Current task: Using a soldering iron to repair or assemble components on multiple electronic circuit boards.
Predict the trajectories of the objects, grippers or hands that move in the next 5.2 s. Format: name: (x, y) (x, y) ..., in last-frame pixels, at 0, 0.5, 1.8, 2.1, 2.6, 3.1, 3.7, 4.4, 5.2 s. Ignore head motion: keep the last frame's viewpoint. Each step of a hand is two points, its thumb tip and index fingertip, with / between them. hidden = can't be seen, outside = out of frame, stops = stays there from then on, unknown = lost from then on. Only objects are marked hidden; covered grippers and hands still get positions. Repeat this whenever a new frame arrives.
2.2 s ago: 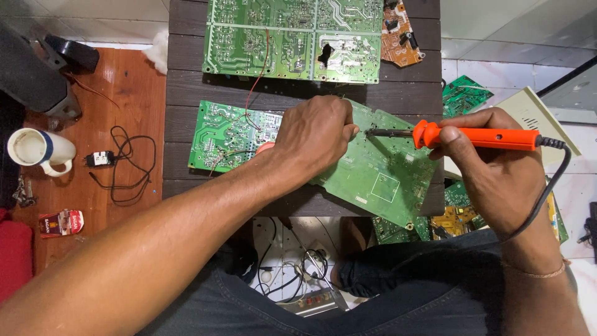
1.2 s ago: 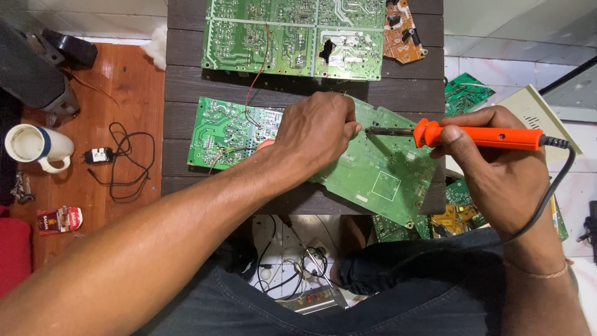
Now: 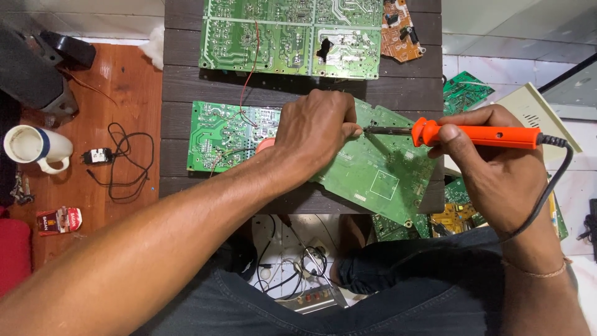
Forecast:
left hand: (361, 130)/(348, 126) (361, 125)/(349, 125) (344, 127)/(344, 125) (344, 127)/(345, 125) (344, 127)/(343, 126) (344, 126)/(344, 125) (344, 126)/(344, 124) (343, 123)/(348, 127) (351, 124)/(352, 127)
right hand: (444, 127)/(444, 126) (447, 126)/(445, 125) (436, 140)/(436, 133) (439, 137)/(441, 132) (436, 136)/(438, 130) (440, 135)/(442, 129) (442, 133)/(445, 129) stops

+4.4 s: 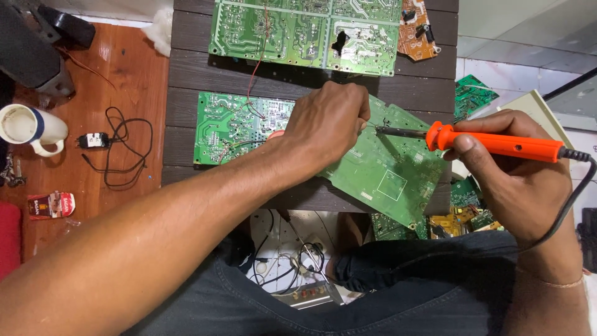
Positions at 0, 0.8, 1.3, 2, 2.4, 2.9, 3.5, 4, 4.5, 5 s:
orange soldering iron: (476, 142) (479, 143) (482, 143) (479, 146) (479, 149) (483, 152) (508, 143) (525, 141) (523, 142) (517, 142)
green circuit board with white square outline: (383, 161) (385, 162) (386, 164) (387, 164) (387, 164) (387, 164) (390, 158) (392, 159) stops
small green circuit board with wires: (242, 131) (245, 135) (246, 136) (246, 136) (246, 136) (246, 136) (247, 135) (255, 131) stops
left hand: (356, 119)/(361, 123) (364, 121)/(365, 124) (361, 120)/(366, 127) (353, 116)/(365, 127) (361, 120)/(365, 126) (360, 121)/(365, 129) (361, 113)/(365, 122) (376, 127)/(369, 128) (373, 128)/(367, 126) (369, 122)/(366, 127)
right hand: (462, 136)/(464, 132) (463, 139)/(467, 132) (467, 138)/(471, 132) (463, 141)/(468, 136) (461, 146)/(463, 138) (464, 151)/(466, 139) (493, 137)/(496, 126) (506, 133)/(508, 121) (502, 134)/(505, 124) (499, 138)/(501, 125)

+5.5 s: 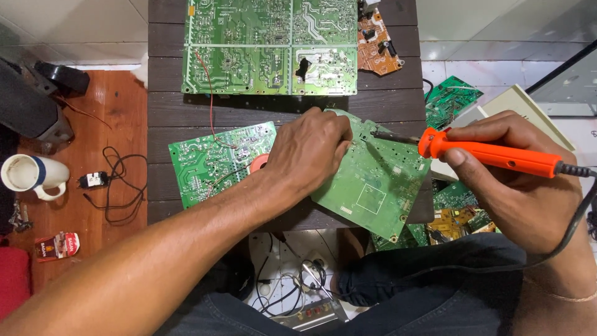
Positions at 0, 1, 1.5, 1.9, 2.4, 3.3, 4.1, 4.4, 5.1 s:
orange soldering iron: (469, 151) (466, 153) (465, 153) (466, 153) (466, 153) (491, 143) (572, 120) (572, 122) (563, 126)
left hand: (344, 141)/(339, 145) (345, 140)/(341, 144) (344, 141)/(340, 144) (346, 142)/(342, 146) (345, 144)/(339, 146) (310, 141)/(306, 145) (332, 155)/(337, 153) (336, 161)/(340, 155) (342, 158)/(338, 157)
right hand: (451, 148)/(452, 136) (447, 150)/(448, 138) (447, 149)/(448, 139) (450, 151)/(451, 140) (450, 152)/(452, 138) (472, 136)/(472, 128) (571, 112)/(574, 103) (569, 111)/(571, 103) (557, 116)/(558, 109)

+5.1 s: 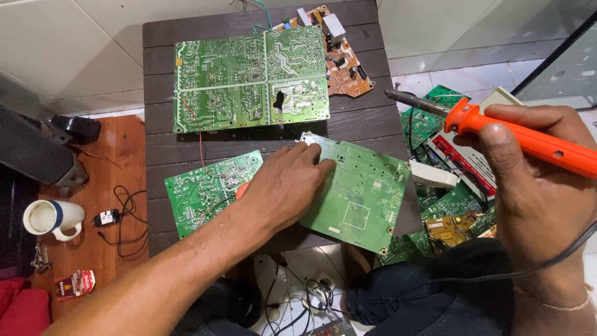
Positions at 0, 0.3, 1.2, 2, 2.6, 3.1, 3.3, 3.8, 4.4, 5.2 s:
orange soldering iron: (502, 130) (499, 128) (493, 130) (468, 138) (476, 154) (471, 200) (474, 194) (462, 190) (455, 188) (452, 186)
thin solder wire: hidden hidden hidden hidden (338, 171) (346, 183) (349, 181) (347, 179) (349, 178) (346, 174)
left hand: (322, 176)/(319, 175) (327, 167)/(317, 170) (292, 142)/(284, 146) (287, 164)/(285, 167) (328, 179)/(326, 178) (335, 189)/(330, 188) (339, 185)/(334, 187) (338, 182)/(332, 185) (339, 181)/(332, 186) (333, 176)/(329, 182)
right hand: (493, 121)/(498, 114) (491, 121)/(496, 112) (483, 120)/(487, 113) (460, 129)/(469, 119) (458, 145)/(462, 139) (470, 190)/(462, 190) (483, 183)/(472, 190) (475, 177)/(461, 187) (468, 176)/(450, 189) (461, 174)/(447, 183)

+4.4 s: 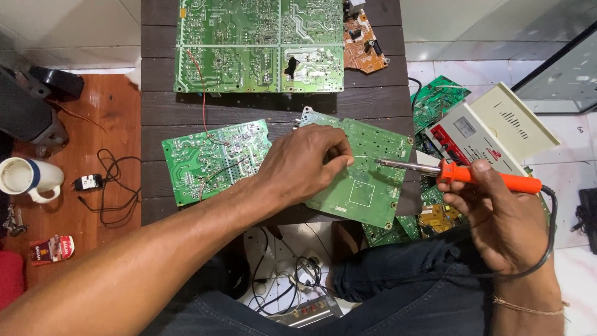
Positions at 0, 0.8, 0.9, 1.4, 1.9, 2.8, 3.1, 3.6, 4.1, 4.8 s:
orange soldering iron: (464, 175) (461, 172) (461, 174) (462, 175) (459, 178) (455, 178) stops
right hand: (479, 163)/(458, 176) (472, 161)/(456, 169) (472, 162)/(457, 167) (472, 167)/(456, 169) (469, 168)/(450, 176) (465, 169)/(449, 176) (465, 169)/(448, 177) (464, 169)/(450, 172) stops

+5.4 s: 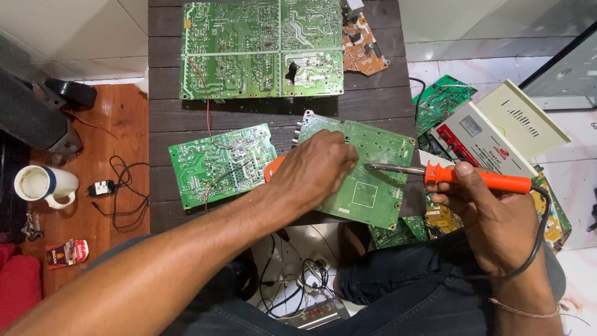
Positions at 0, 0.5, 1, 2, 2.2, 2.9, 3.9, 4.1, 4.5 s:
right hand: (462, 167)/(451, 174) (460, 166)/(448, 175) (461, 166)/(448, 176) (458, 166)/(446, 174) (459, 167)/(446, 173) (458, 168)/(450, 176) (447, 178)/(448, 171) (446, 181)/(446, 174) (444, 183)/(447, 176)

